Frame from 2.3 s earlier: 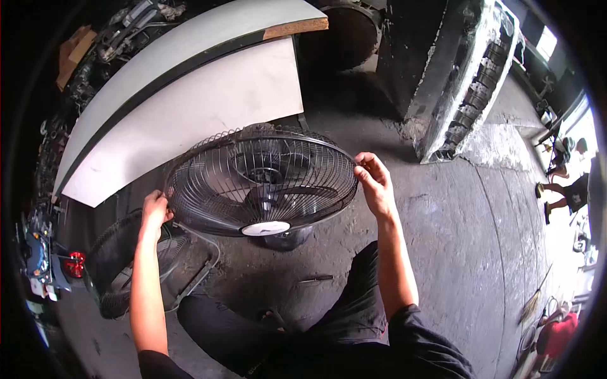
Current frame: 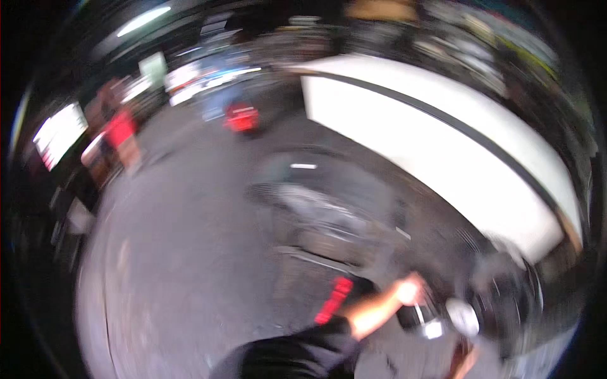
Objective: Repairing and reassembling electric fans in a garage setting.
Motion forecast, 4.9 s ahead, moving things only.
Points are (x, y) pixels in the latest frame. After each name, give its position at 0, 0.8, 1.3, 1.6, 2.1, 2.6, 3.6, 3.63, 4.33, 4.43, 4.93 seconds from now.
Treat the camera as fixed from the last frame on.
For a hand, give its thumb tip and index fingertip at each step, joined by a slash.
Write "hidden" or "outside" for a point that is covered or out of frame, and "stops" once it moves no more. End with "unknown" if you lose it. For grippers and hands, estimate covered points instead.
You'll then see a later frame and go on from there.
front wire fan grille with white badge: (467, 313) (470, 318) (446, 281) (419, 337) (404, 377) outside (445, 378) (445, 377) (467, 378) stops
three-blade fan propeller: (490, 298) (490, 298) (490, 298) (490, 298) (490, 298) (490, 298) (490, 298) (490, 298) (489, 300) (490, 306) (500, 310)
black fan motor and base: (432, 313) (432, 313) (432, 313) (432, 313) (432, 313) (432, 313) (432, 313) (432, 313) (463, 287) (462, 286) (466, 283)
small black blade cap nut: hidden hidden hidden (486, 305) (486, 305) (486, 305) (486, 305) (486, 305) (489, 308) (492, 313) (494, 319)
left hand: (422, 275)/(423, 282) (416, 291)/(416, 288) (407, 250)/(415, 267) (422, 269)/(434, 285) (414, 312)/(426, 326) (469, 341)/(466, 353) (452, 304)/(458, 295) (454, 300)/(463, 288) (457, 314)/(460, 307) (458, 323)/(462, 315) (486, 307)/(487, 303)
right hand: (465, 348)/(466, 342) (477, 345)/(471, 340) (475, 349)/(473, 338) (476, 372)/(475, 354) outside unknown

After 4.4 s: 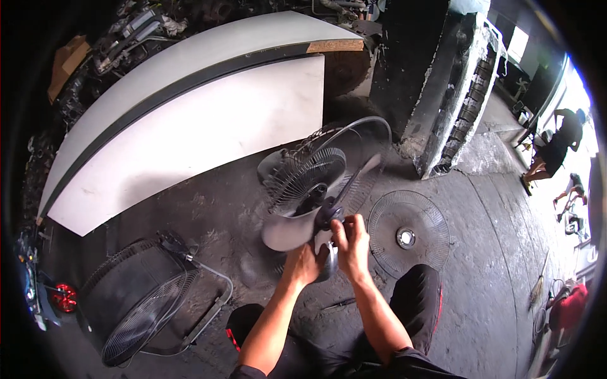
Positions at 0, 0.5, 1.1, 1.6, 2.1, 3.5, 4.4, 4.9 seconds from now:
rear wire fan grille: (313, 192) (324, 195) (327, 198) (318, 196) (313, 194) (328, 204) (310, 210) (313, 215)
three-blade fan propeller: (324, 214) (337, 212) (341, 212) (335, 211) (329, 211) (321, 234) (306, 228) (307, 232)
black fan motor and base: (294, 204) (293, 202) (289, 205) (285, 204) (294, 204) (307, 203) (297, 202) (297, 204)
small black blade cap nut: (335, 219) (347, 216) (351, 217) (343, 217) (340, 213) (353, 232) (328, 249) (325, 246)
left hand: (325, 246)/(319, 234) (322, 220)/(320, 211) (319, 225)/(318, 215) (316, 227)/(318, 215) (311, 219)/(316, 208) (338, 218)/(338, 211) (326, 221)/(330, 209) (331, 229)/(333, 216)
right hand: (336, 222)/(343, 222) (353, 208)/(353, 216) (353, 209)/(350, 217) (346, 215)/(348, 226) (339, 214)/(338, 221) (350, 231)/(360, 235) (321, 233)/(331, 241) (322, 236)/(331, 244)

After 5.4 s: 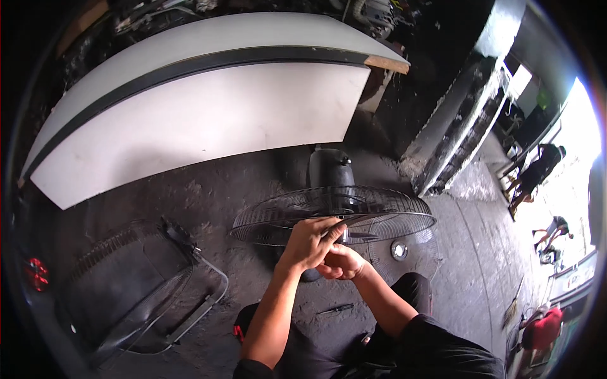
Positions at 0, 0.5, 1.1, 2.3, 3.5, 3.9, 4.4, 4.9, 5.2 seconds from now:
three-blade fan propeller: (336, 230) (350, 225) (342, 228) (357, 232) (349, 232) (350, 237) (385, 256) (406, 265) (421, 258)
black fan motor and base: (324, 197) (314, 200) (314, 222) stops
small black blade cap nut: (343, 246) (339, 245) (329, 244) (330, 251) (385, 266) (401, 244) stops
left hand: (340, 228)/(338, 224) (332, 227)/(330, 226) (310, 224)/(311, 218) (331, 224)/(330, 220) (334, 250)/(322, 227) (326, 251)/(330, 229) (333, 274)/(333, 252) (317, 214)/(298, 220) (314, 212)/(289, 215)
right hand: (328, 245)/(322, 259) (335, 249)/(337, 249) (309, 263)/(311, 253) (326, 262)/(331, 250) (383, 260)/(385, 259) (341, 252)/(351, 221) (389, 265)/(388, 252) (399, 268)/(399, 275) (411, 225)/(416, 218)

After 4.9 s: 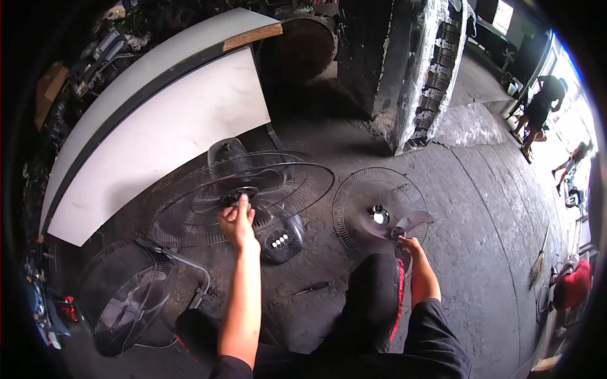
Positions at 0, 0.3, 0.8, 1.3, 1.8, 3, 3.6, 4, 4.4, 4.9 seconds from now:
left hand: (240, 200)/(229, 209) (240, 199)/(222, 206) (232, 199)/(235, 203) (240, 200)/(234, 205) (215, 218)/(236, 211) (223, 213)/(235, 211) (233, 205)/(243, 202) (222, 208)/(243, 207) (244, 203)/(260, 202) (240, 205)/(256, 198)
right hand: (394, 236)/(397, 243) (385, 188)/(392, 178) (295, 161)/(290, 144) (298, 163)/(292, 150) (297, 159)/(294, 142) (295, 160)/(292, 144) (300, 146)/(294, 138) (307, 148)/(301, 140) (312, 149)/(307, 141) (311, 148)/(307, 140)

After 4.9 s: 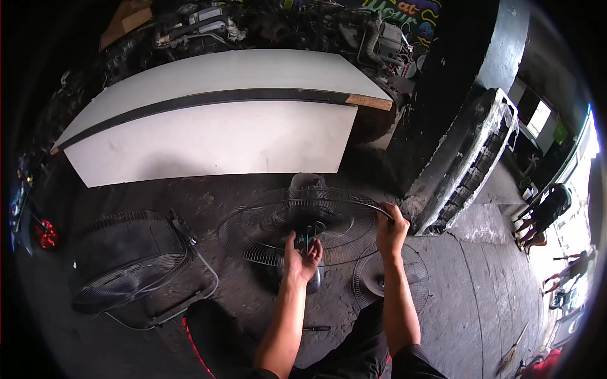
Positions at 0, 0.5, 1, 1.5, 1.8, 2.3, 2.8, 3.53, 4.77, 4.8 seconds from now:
rear wire fan grille: (305, 228) (301, 225) (296, 227) (289, 230) (299, 228) (301, 230) (303, 230) (286, 255) (358, 299) (362, 298)
black plastic locking ring: (308, 237) (309, 229) (305, 236) (294, 245) (304, 240) (302, 239) (303, 238) (295, 274) (361, 298) (367, 297)
left hand: (294, 234)/(310, 234) (292, 230)/(304, 229) (284, 230)/(301, 230) (273, 243)/(293, 245) (284, 236)/(296, 236) (286, 224)/(300, 229) (288, 224)/(301, 229) (280, 260)/(288, 265) (353, 308)/(348, 297) (358, 308)/(354, 296)
right hand: (383, 213)/(383, 205) (383, 216)/(379, 204) (374, 214)/(372, 205) (366, 221)/(365, 208) (366, 224)/(371, 191) (422, 126)/(441, 117) (336, 240)/(329, 197) (340, 264)/(329, 238) (431, 295)/(428, 289) (433, 297)/(431, 291)

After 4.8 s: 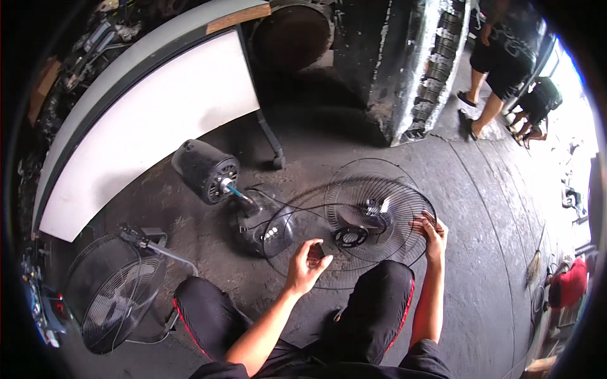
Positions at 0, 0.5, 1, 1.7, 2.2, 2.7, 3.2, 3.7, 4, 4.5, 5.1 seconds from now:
rear wire fan grille: (350, 235) (383, 194) (367, 198) (431, 262) (414, 228) (372, 198) (374, 200) (377, 211) (383, 200) (392, 168) (359, 200)
black plastic locking ring: (316, 252) (359, 233) (404, 235) (437, 302) (420, 267) (379, 242) (379, 242) (379, 242) (379, 242) hidden hidden
black power cord: (286, 205) (286, 205) (286, 205) (361, 191) (311, 236) (303, 260) (280, 248) (280, 248) (280, 248) (280, 248) hidden
left hand: (330, 257)/(322, 243) (368, 242)/(361, 224) (383, 247)/(387, 222) (345, 204)/(346, 180) (286, 232)/(274, 229) (302, 290)/(304, 278) (313, 201)/(308, 204) (327, 204)/(328, 203) (326, 194)/(324, 182) (348, 190)/(367, 180) (309, 204)/(306, 190)
right hand: (427, 221)/(423, 213) (429, 236)/(428, 229) (410, 249)/(407, 244) (447, 316)/(448, 311) (441, 278)/(440, 274) (408, 233)/(407, 235) (420, 225)/(426, 230) (417, 249)/(422, 240) (423, 241)/(431, 229) (413, 238)/(427, 238) (391, 258)/(400, 247)

